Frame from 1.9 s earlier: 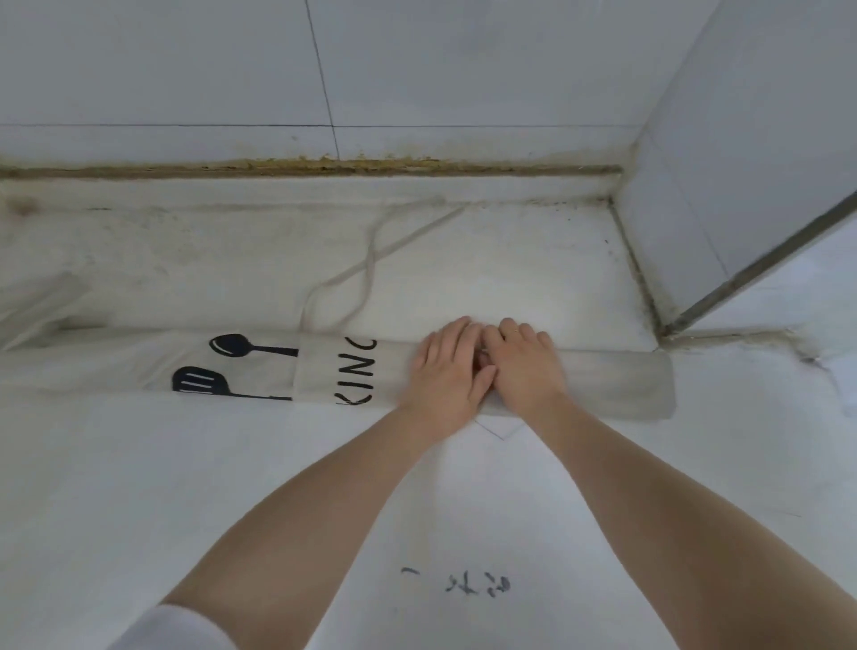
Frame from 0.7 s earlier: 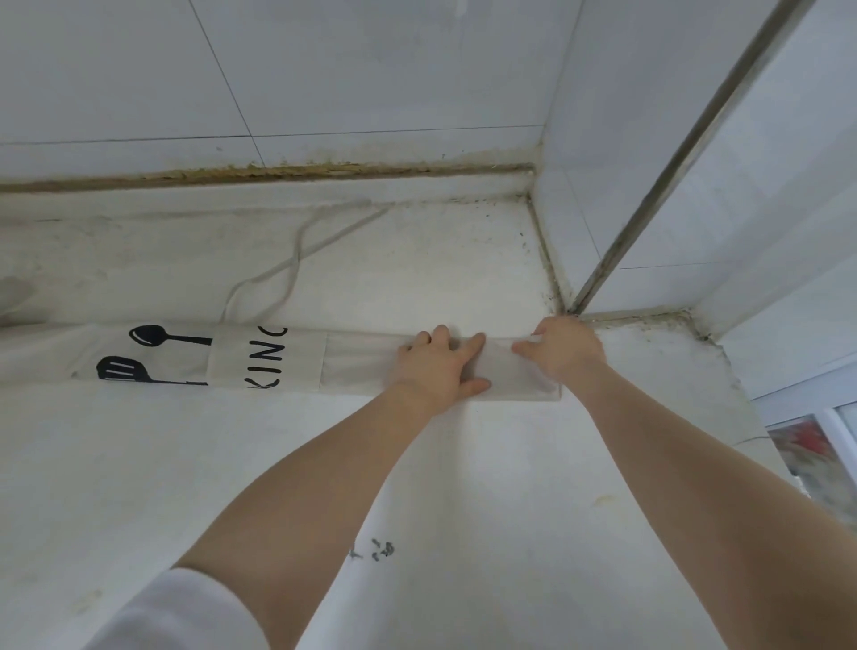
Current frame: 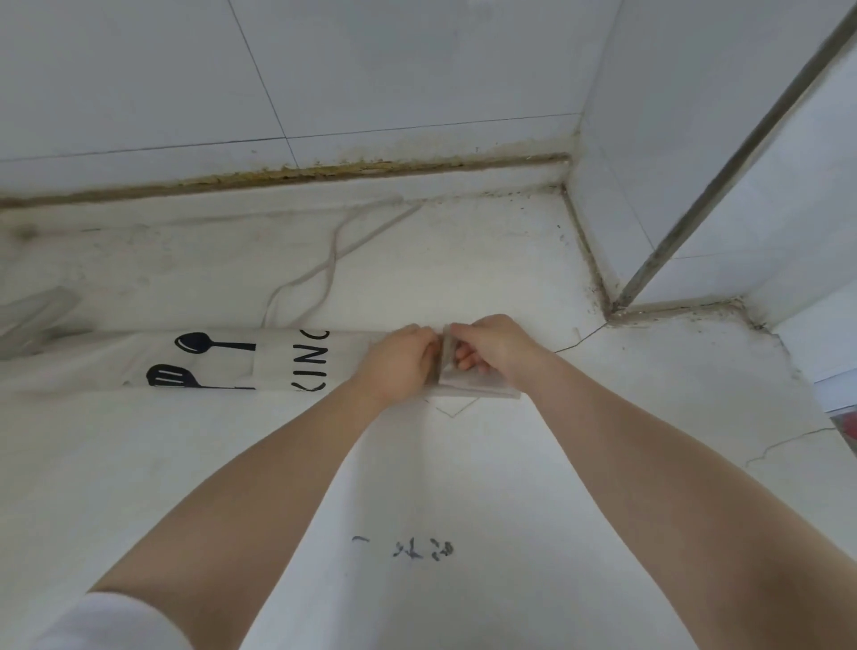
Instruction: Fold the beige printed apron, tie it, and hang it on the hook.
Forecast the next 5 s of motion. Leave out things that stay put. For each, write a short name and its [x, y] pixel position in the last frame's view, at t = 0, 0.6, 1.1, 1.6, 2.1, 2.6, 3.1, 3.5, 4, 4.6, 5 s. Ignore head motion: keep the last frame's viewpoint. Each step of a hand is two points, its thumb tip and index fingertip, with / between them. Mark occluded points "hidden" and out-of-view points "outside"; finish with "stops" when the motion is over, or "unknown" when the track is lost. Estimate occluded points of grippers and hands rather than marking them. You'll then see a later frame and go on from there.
beige printed apron: [274, 360] [273, 361] [254, 338] [254, 341] [293, 317] [271, 310] [269, 319] [264, 321] [265, 311] [286, 318] [286, 316]
left hand: [429, 346]/[427, 352] [448, 386]/[437, 363] [413, 383]/[420, 367] [387, 380]/[362, 357] [363, 402]/[358, 387] [312, 313]/[336, 353] [274, 373]/[298, 370] [308, 361]/[272, 317] [316, 385]/[270, 311] [307, 357]/[296, 356] [290, 342]/[276, 351]
right hand: [453, 330]/[457, 346] [471, 344]/[489, 325] [412, 320]/[406, 329] [402, 336]/[416, 333] [411, 375]/[378, 388] [366, 346]/[387, 357] [333, 361]/[347, 356] [320, 368]/[318, 377] [325, 335]/[336, 331] [329, 359]/[325, 341] [331, 355]/[333, 359]

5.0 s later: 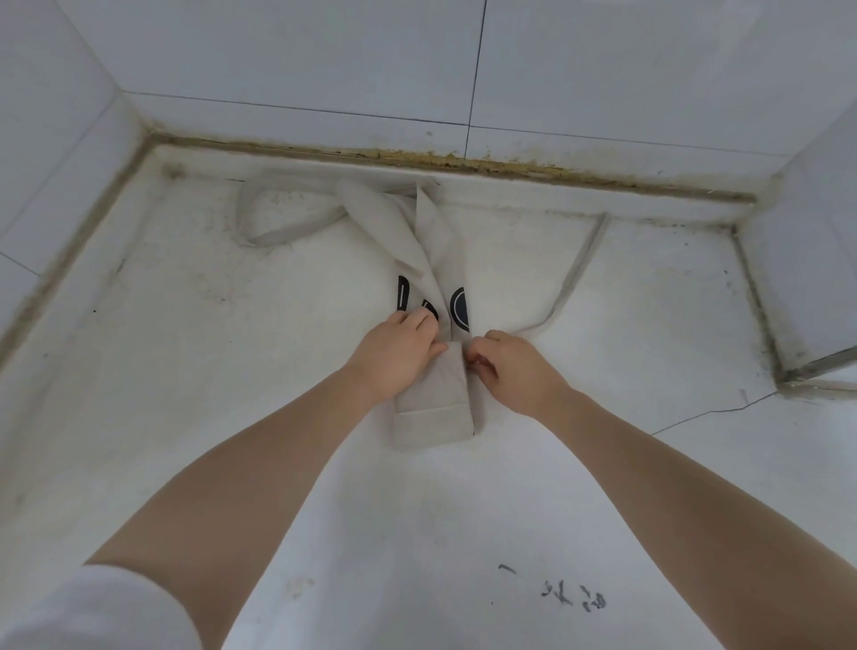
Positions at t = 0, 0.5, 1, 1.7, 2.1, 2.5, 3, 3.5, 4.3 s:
beige printed apron: [437, 314] [434, 301] [429, 314] [434, 316] [448, 318] [448, 323] [468, 302] [534, 333] [554, 379]
left hand: [442, 342]/[417, 346] [445, 347]/[435, 339] [468, 407]/[456, 335] [465, 451]/[448, 327] [457, 453]/[459, 331] [456, 459]/[453, 340] [455, 360]/[426, 292] [558, 413]/[581, 381] [602, 550]/[573, 468]
right hand: [476, 363]/[475, 367] [440, 379]/[471, 338] [455, 403]/[481, 343] [477, 362]/[472, 356] [496, 377]/[465, 370] [455, 346]/[460, 360] [473, 341]/[471, 338] [609, 397]/[618, 396] [621, 464]/[642, 439]

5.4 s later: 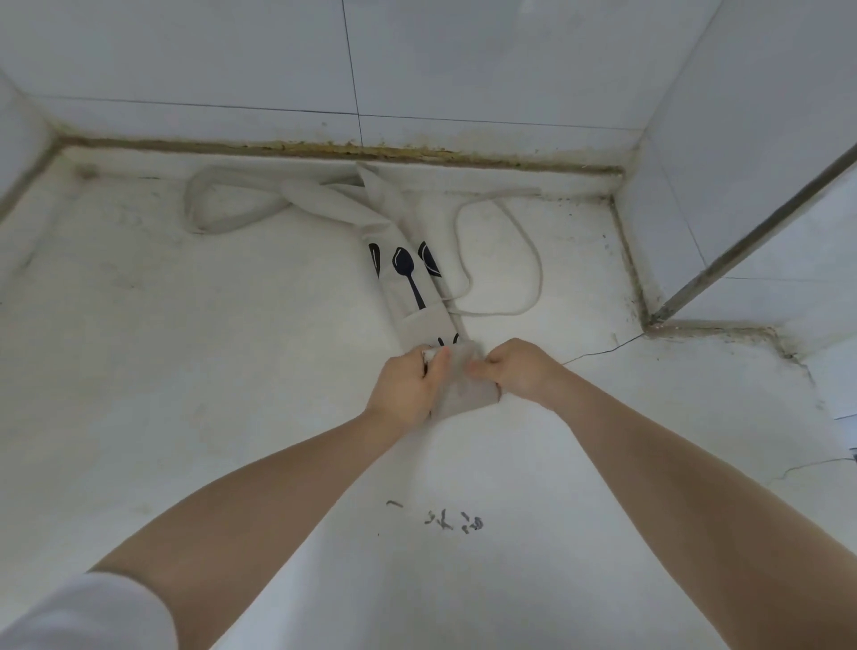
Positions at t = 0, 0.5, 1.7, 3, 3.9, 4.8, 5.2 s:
beige printed apron: [418, 295] [415, 290] [388, 278] [411, 267] [411, 298] [373, 322] [341, 314]
left hand: [446, 349]/[440, 377] [456, 401]/[439, 358] [410, 338]/[393, 310] [424, 339]/[403, 250] [420, 316]/[397, 309] [338, 339]/[331, 328] [339, 323]/[304, 317]
right hand: [463, 366]/[500, 379] [454, 355]/[480, 336] [432, 329]/[420, 315] [420, 283]/[426, 279] [453, 300]/[455, 284] [526, 325]/[542, 315] [405, 260]/[431, 243]

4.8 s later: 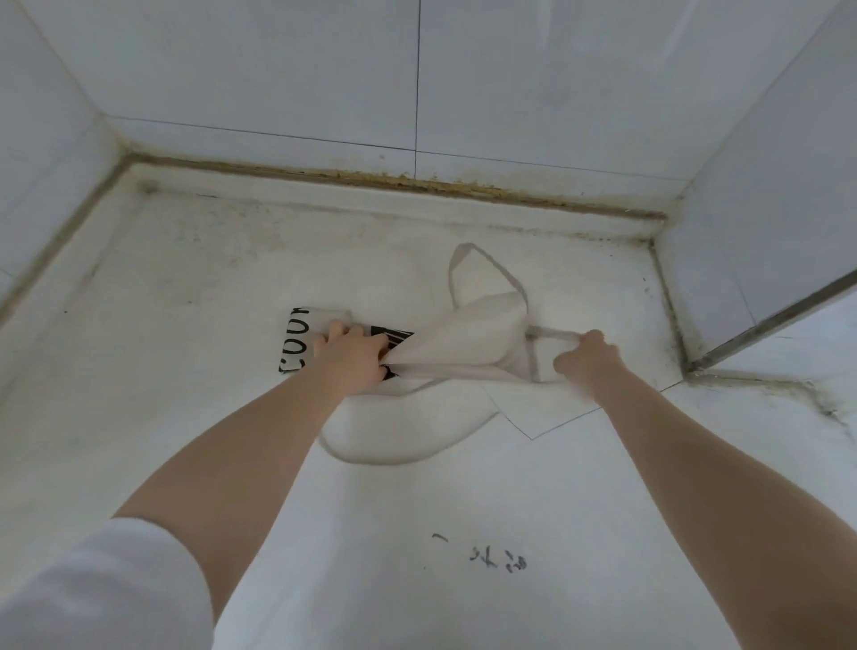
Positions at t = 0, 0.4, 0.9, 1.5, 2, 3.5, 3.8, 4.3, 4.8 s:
beige printed apron: [418, 351] [390, 342] [386, 342] [393, 348] [386, 359] [407, 354] [435, 363] [443, 357] [376, 316]
left hand: [384, 366]/[377, 354] [388, 352]/[350, 341] [377, 358]/[337, 332] [382, 357]/[370, 309] [349, 332]/[349, 344] [311, 325]/[303, 304] [354, 345]/[368, 334] [367, 350]/[382, 327] [354, 342]/[380, 310]
right hand: [568, 364]/[582, 354] [460, 297]/[481, 280] [500, 308]/[492, 292] [524, 342]/[531, 273] [472, 363]/[479, 346] [324, 340]/[312, 350] [359, 343]/[372, 355] [392, 342]/[398, 340] [385, 397]/[402, 399]

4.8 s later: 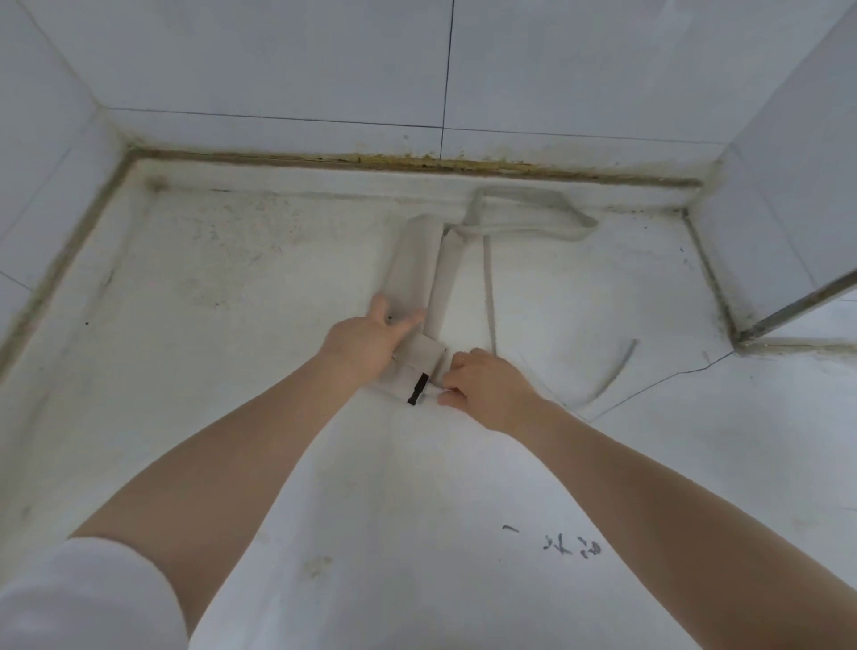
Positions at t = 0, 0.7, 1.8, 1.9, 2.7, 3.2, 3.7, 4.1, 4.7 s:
beige printed apron: [418, 306] [401, 312] [398, 308] [397, 307] [423, 314] [437, 317] [440, 320] [438, 268] [510, 230]
left hand: [397, 335]/[419, 300] [423, 356]/[403, 338] [412, 387]/[408, 336] [411, 401]/[409, 335] [407, 306]/[408, 325] [430, 310]/[421, 289] [438, 306]/[418, 255] [415, 260]/[411, 248] [511, 187]/[520, 217]
right hand: [435, 390]/[451, 390] [447, 341]/[449, 358] [443, 363]/[445, 354] [447, 353]/[443, 339] [440, 326]/[464, 343] [449, 309]/[472, 290] [423, 253]/[421, 267] [440, 204]/[446, 231] [562, 165]/[519, 182]

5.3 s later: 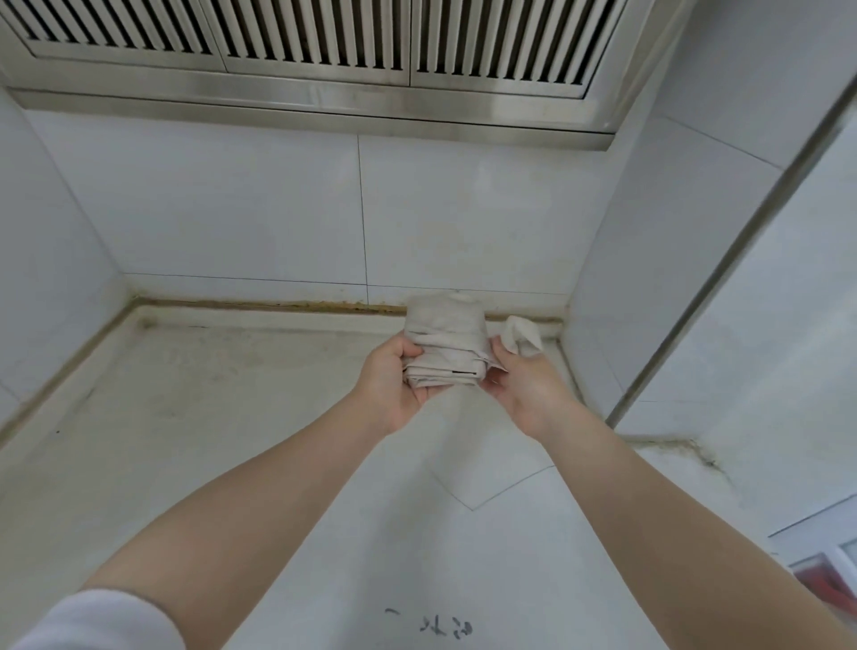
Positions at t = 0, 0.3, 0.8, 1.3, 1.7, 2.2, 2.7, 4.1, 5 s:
beige printed apron: [446, 343] [467, 350] [472, 348] [438, 353] [436, 373] [410, 400] [394, 360] [428, 379] [444, 393]
left hand: [421, 353]/[440, 336] [455, 317]/[472, 333] [465, 361]/[461, 300] [438, 359]/[420, 293] [430, 384]/[430, 342] [414, 406]/[407, 384] [399, 339]/[404, 346] [428, 392]/[432, 350] [445, 376]/[423, 347]
right hand: [489, 333]/[479, 336] [503, 322]/[480, 324] [533, 296]/[510, 290] [449, 332]/[453, 318] [457, 379]/[448, 354] [491, 315]/[496, 314] [421, 369]/[436, 381] [446, 344]/[433, 356] [460, 346]/[455, 336]

